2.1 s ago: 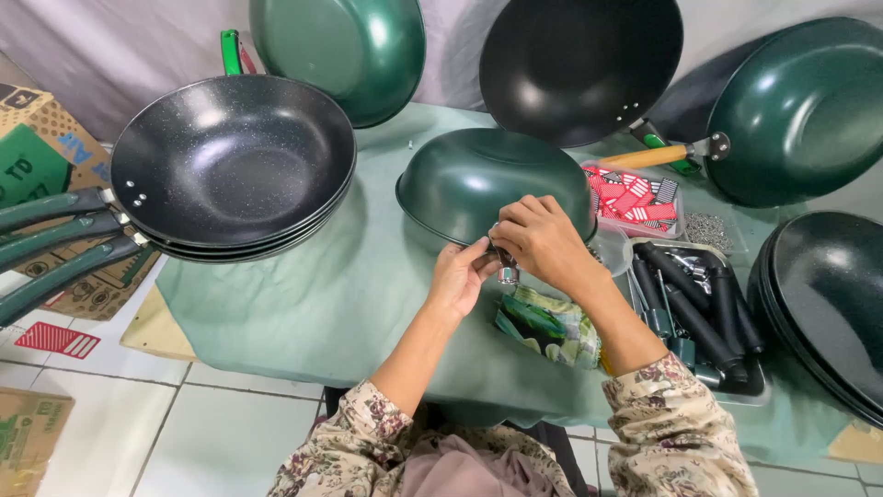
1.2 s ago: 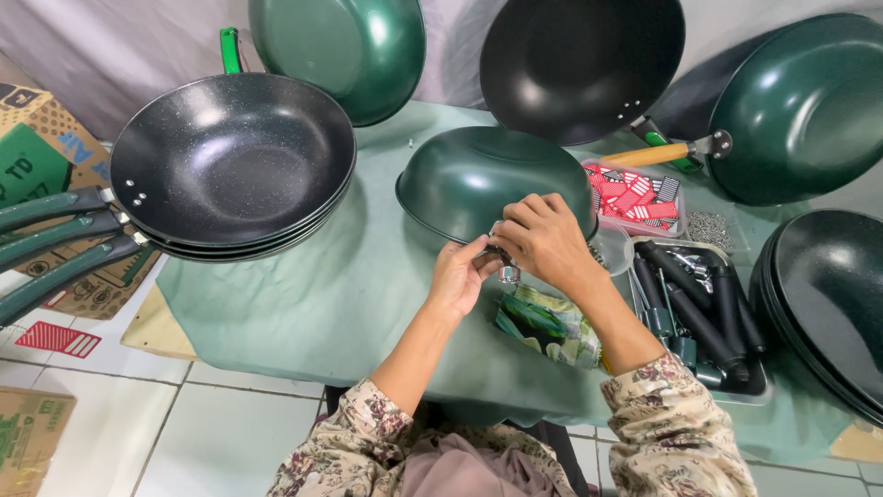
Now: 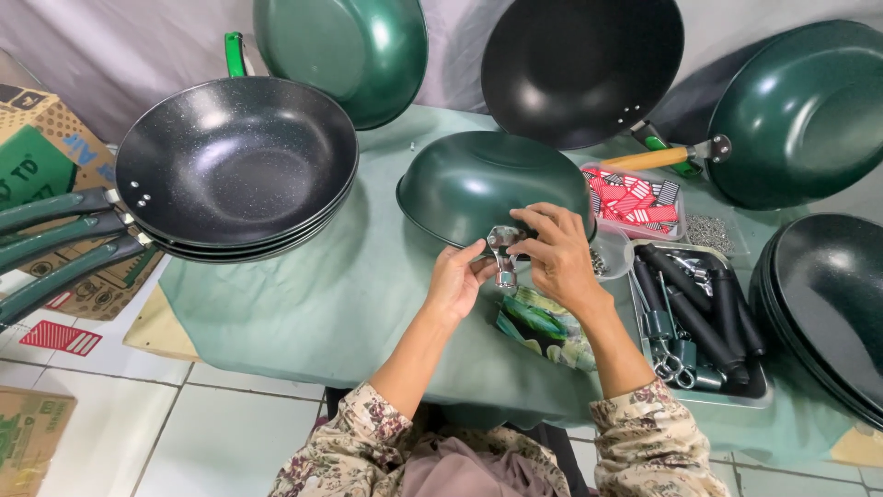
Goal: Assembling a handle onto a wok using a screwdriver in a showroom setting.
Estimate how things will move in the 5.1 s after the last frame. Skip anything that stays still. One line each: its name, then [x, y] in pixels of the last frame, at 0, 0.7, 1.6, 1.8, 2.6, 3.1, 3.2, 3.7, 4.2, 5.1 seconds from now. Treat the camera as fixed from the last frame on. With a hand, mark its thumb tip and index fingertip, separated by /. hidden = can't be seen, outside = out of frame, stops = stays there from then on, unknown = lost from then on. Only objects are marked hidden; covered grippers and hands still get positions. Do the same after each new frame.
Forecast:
green wok with black interior and metal handle bracket: [494, 191] [492, 195] [492, 207] [488, 211] [518, 213] [508, 205] [500, 202] [470, 232] stops
yellow-handled screwdriver: [604, 360] [604, 360] [604, 360] [604, 360] [604, 360] [604, 360] [604, 360] [604, 360] [609, 354] [615, 345]
left hand: [484, 241]/[478, 244] [482, 249]/[467, 258] [475, 264]/[466, 270] [462, 271]/[451, 279] [407, 248]/[402, 200] [400, 261]/[396, 248] [405, 266]/[398, 249] [422, 301]/[413, 297] [415, 279]/[414, 286] [594, 328]/[603, 314]
right hand: [545, 243]/[511, 253] [544, 259]/[500, 261] [567, 267]/[557, 267] [556, 265]/[548, 257] [578, 257]/[561, 248] [553, 285]/[577, 251] [564, 287]/[586, 254] [576, 263]/[604, 236] [573, 250]/[587, 231] [608, 362]/[618, 329]

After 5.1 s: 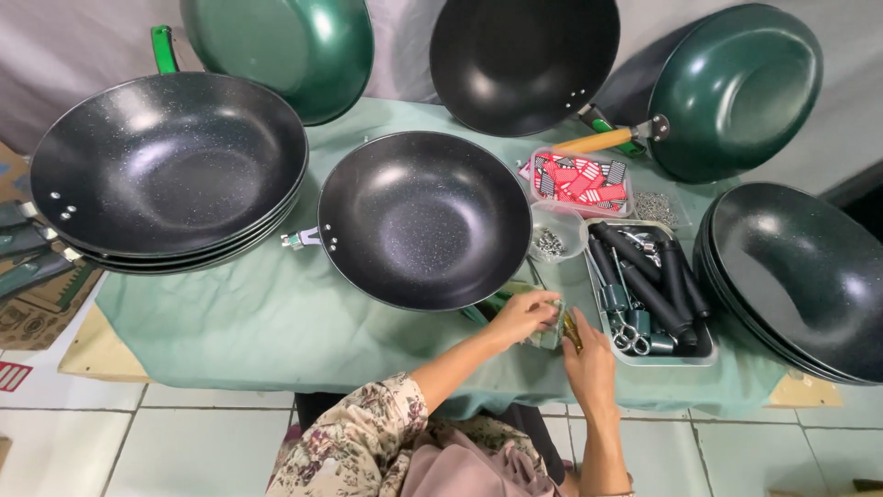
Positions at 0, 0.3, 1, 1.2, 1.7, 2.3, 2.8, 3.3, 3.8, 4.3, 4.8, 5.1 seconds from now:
green wok with black interior and metal handle bracket: [424, 221] [424, 221] [424, 221] [424, 221] [433, 219] [442, 172] [448, 165] [445, 167] [448, 170] stops
yellow-handled screwdriver: [570, 324] [588, 323] [435, 244] [420, 229] [427, 251] [454, 218] [436, 168] [411, 165] [405, 174] [399, 174] stops
left hand: [552, 310]/[561, 297] [550, 308]/[559, 297] [335, 273]/[339, 259] [319, 263]/[307, 255] [352, 242]/[335, 239] [356, 201]/[333, 168] [357, 190]/[334, 154] [350, 200]/[326, 165] [353, 206]/[328, 170] stops
right hand: [568, 342]/[576, 309] [611, 347]/[619, 317] [481, 259]/[479, 238] [463, 246]/[462, 226] [466, 267]/[465, 249] [500, 228]/[493, 221] [475, 190]/[479, 173] [466, 175]/[470, 163] [462, 182]/[464, 171] [456, 181]/[459, 170] [450, 192]/[454, 156] [461, 183]/[462, 165]

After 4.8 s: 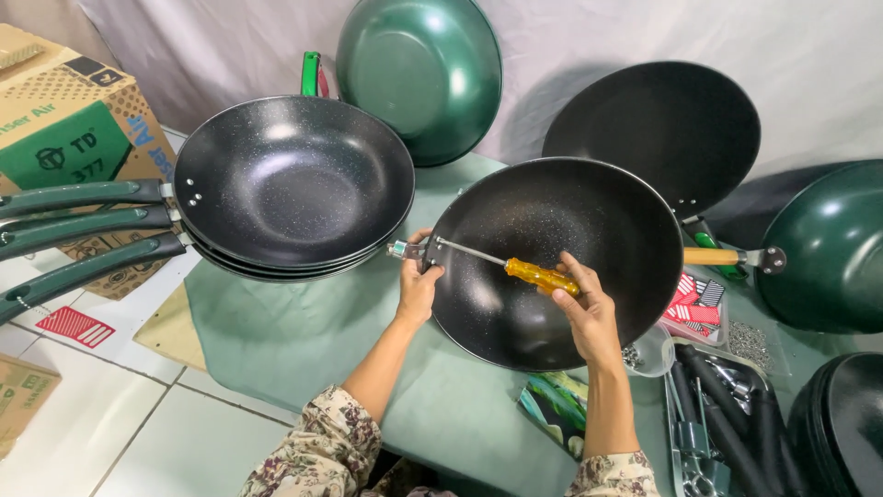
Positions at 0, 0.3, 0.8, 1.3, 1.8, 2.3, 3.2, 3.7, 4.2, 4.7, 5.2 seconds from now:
right hand: [553, 291]/[566, 255] [566, 284]/[571, 266] [577, 289]/[582, 262] [576, 290]/[582, 265] [575, 291]/[579, 265] [581, 285]/[585, 262] [578, 293]/[580, 268] [582, 287]/[580, 269] [574, 284]/[571, 268] [577, 286]/[576, 268] [578, 290]/[582, 265]

